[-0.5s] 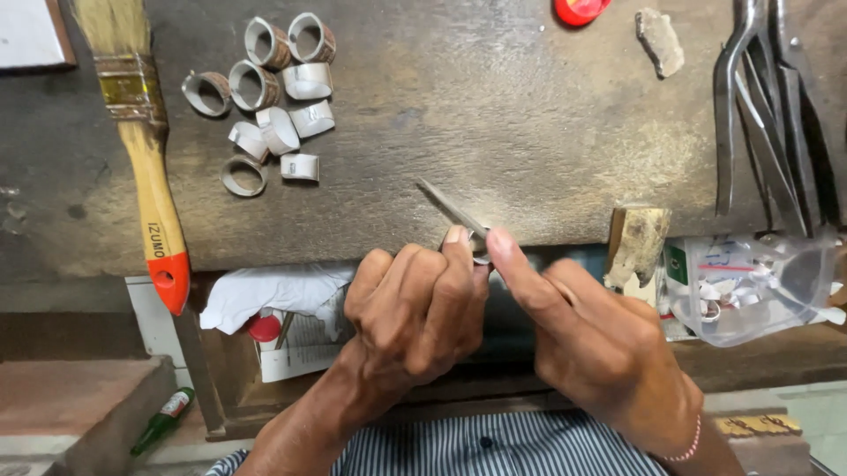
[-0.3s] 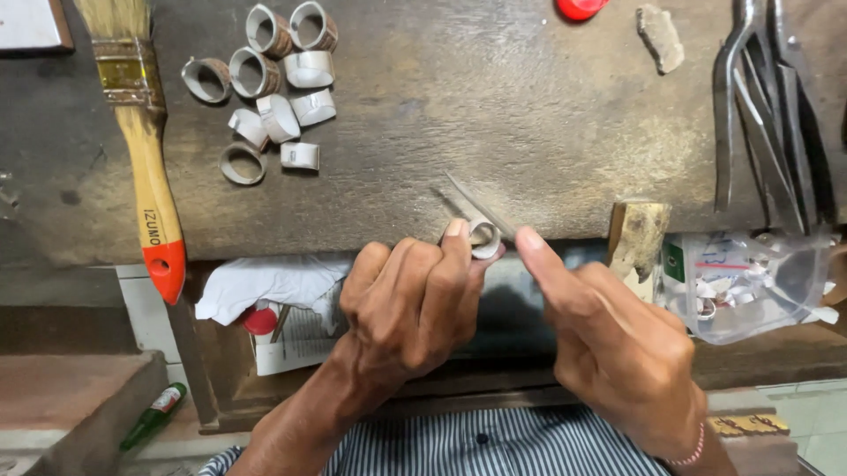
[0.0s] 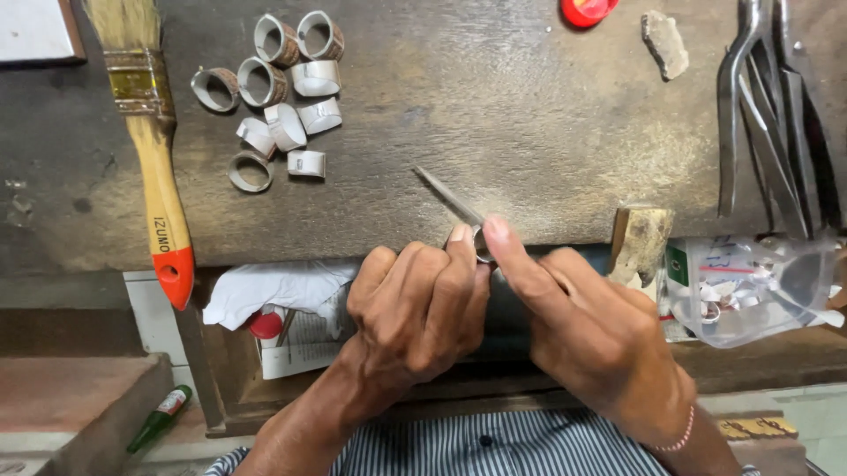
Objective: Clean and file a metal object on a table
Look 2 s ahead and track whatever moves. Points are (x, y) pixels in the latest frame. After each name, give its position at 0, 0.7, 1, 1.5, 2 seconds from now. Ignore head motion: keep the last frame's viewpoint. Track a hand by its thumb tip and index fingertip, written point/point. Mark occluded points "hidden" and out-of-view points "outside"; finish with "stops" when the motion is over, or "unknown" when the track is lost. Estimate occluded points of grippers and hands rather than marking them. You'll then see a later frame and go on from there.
small metal file: (459, 208) (490, 239) (470, 217) (475, 215) (472, 229)
right hand: (536, 264)/(494, 229) (573, 302)/(531, 267) (556, 274)/(502, 242) (543, 272)/(510, 238) (578, 284)/(507, 251)

